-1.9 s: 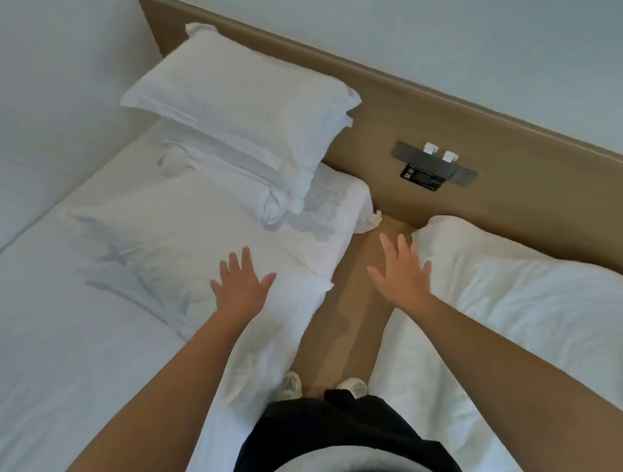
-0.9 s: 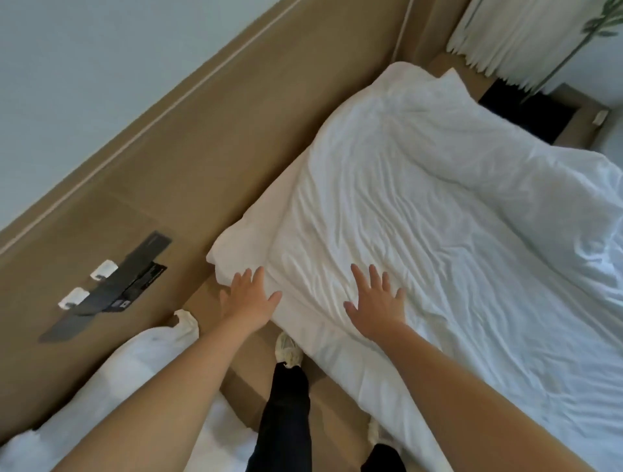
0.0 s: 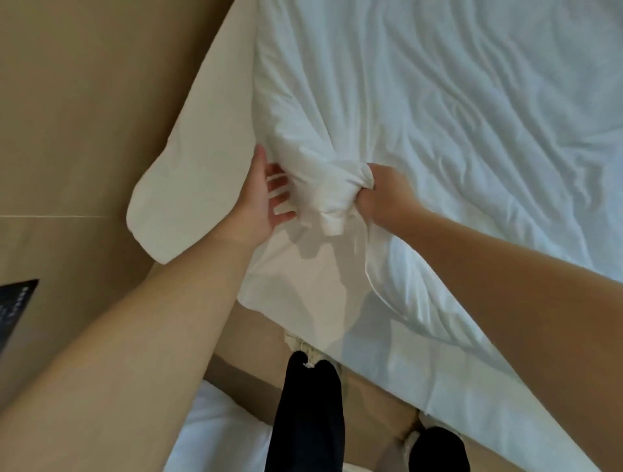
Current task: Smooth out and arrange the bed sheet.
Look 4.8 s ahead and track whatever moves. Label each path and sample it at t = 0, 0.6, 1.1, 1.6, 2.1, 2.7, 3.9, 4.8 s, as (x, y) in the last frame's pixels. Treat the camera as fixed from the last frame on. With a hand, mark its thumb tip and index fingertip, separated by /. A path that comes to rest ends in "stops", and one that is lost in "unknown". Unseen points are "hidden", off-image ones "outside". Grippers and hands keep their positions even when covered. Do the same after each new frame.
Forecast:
white duvet: (458, 131) (554, 71) (419, 119) (413, 155) (469, 199) (508, 221) (576, 277) outside
left hand: (269, 144)/(296, 165) (138, 24)/(146, 37) (213, 212)/(220, 166) (282, 293)/(301, 228) (447, 324)/(472, 299) (476, 370)/(521, 331) outside outside
right hand: (368, 191)/(358, 194) (400, 239)/(398, 235) (323, 283)/(320, 220) (389, 331)/(392, 265) (574, 366)/(568, 342) (560, 425)/(587, 375) outside outside

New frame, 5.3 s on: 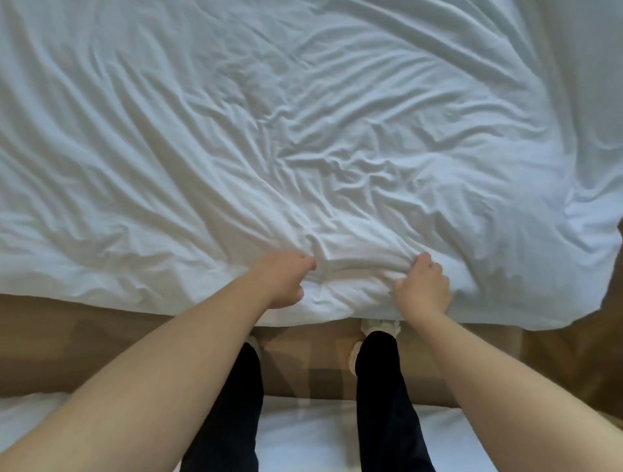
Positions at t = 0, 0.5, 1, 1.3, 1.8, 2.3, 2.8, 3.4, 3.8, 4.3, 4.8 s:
white duvet: (302, 146) (408, 165) (472, 59) (453, 8) (405, 66) (429, 148) (455, 155) (431, 142) (457, 163) (446, 186) (447, 186)
left hand: (302, 280)/(317, 259) (474, 251)/(495, 204) (468, 105)/(457, 114) (503, 120)/(477, 70) (448, 177)/(468, 156) (477, 281)/(479, 278) (419, 228)/(417, 228) (476, 282)/(480, 228) (531, 311)/(536, 318) (432, 323)/(450, 288) (456, 266)/(454, 266)
right hand: (403, 276)/(418, 264) (540, 239)/(566, 264) (606, 43)/(601, 29) (543, 106)/(540, 53) (513, 123)/(499, 130) (562, 299)/(573, 306) (604, 253)/(616, 247) (537, 224)/(548, 225) outside (493, 323)/(523, 298) (471, 333)/(487, 289)

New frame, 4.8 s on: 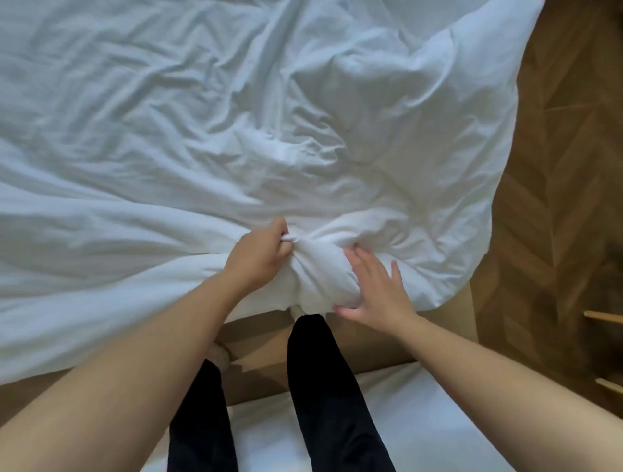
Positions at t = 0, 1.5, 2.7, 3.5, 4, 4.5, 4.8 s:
white duvet: (243, 146) outside (222, 15) (216, 53) (240, 55) (215, 28) (176, 58)
left hand: (283, 239)/(280, 240) (210, 104)/(187, 83) (264, 197)/(269, 130) (273, 231)/(287, 203) (189, 146)/(188, 131) (208, 161)/(198, 117) (135, 239)/(145, 190)
right hand: (337, 306)/(348, 249) (410, 140)/(433, 138) (381, 104)/(367, 22) (431, 180)/(448, 192) (413, 114)/(411, 82) (325, 140)/(326, 88) (258, 260)/(235, 201)

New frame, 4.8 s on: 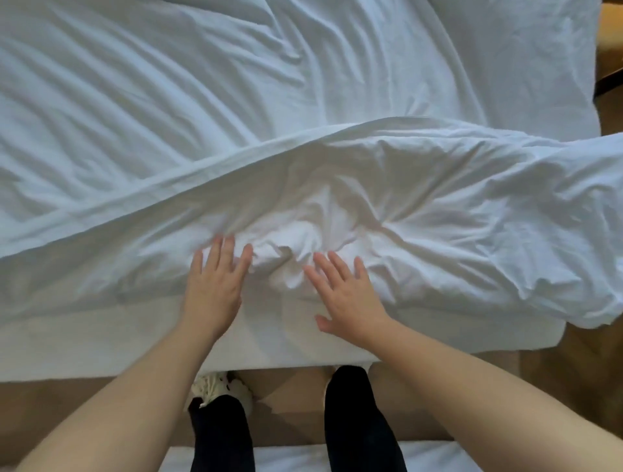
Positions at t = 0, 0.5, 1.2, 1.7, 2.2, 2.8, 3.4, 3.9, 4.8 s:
white duvet: (292, 146) (211, 174) (166, 212) (113, 110) (160, 162) outside outside outside outside
left hand: (221, 292)/(239, 249) (143, 246)/(159, 235) (69, 298)/(78, 270) outside (126, 233)/(123, 203) outside outside outside outside
right hand: (326, 329)/(314, 270) (287, 252)/(279, 236) (238, 253)/(227, 212) (240, 99)/(245, 82) (201, 231)/(212, 199) (3, 310)/outside outside outside outside

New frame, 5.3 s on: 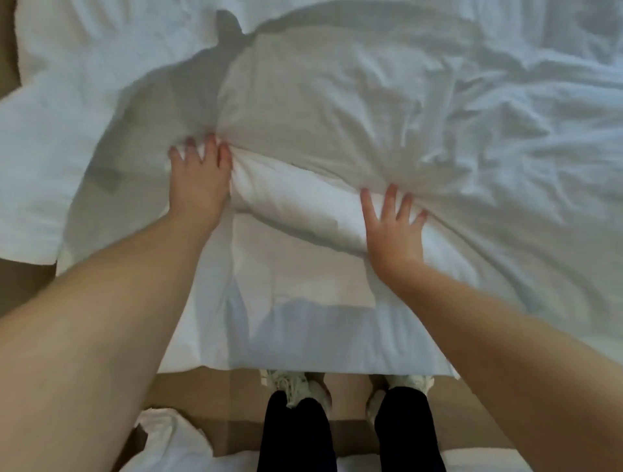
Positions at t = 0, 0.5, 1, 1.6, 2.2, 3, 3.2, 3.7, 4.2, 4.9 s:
white duvet: (350, 122) (348, 191) (312, 189) (258, 90) (280, 146) (300, 152) (305, 146) (333, 126) (539, 137) outside
left hand: (213, 171)/(217, 144) (208, 387)/(193, 374) (85, 300)/(133, 312) (97, 75)/(54, 62) (163, 266)/(189, 229) (172, 178)/(168, 124) (175, 150)/(176, 143) (269, 230)/(268, 190) (518, 157)/(538, 100) (621, 304)/(595, 227)
right hand: (379, 241)/(371, 189) (401, 339)/(382, 329) (288, 280)/(266, 217) (266, 83)/(281, 57) (320, 282)/(301, 238) (348, 176)/(350, 134) (362, 162)/(360, 170) (399, 199)/(398, 171) outside/(621, 179) outside

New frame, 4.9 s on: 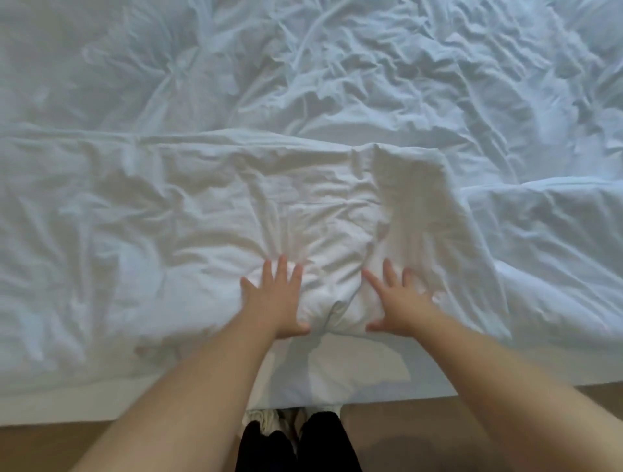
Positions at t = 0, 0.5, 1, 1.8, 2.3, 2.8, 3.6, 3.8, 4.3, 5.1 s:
white duvet: (311, 170) (297, 214) (319, 200) (442, 162) (481, 161) (537, 147) (551, 175) (543, 184) (552, 219) (504, 202)
left hand: (311, 324)/(299, 259) (274, 328)/(287, 306) (309, 257)/(309, 246) (440, 209)/(414, 178) (528, 187)/(534, 156) (569, 139)/(561, 121) (533, 329)/(526, 275) (523, 292)/(525, 271) (534, 349)/(548, 305) (447, 346)/(458, 300)
right hand: (366, 324)/(367, 264) (398, 322)/(372, 308) (420, 227)/(417, 226) (496, 210)/(502, 179) outside/(621, 180) outside (616, 309)/(599, 262) outside/(622, 280) (619, 347)/(615, 293) (547, 351)/(522, 304)

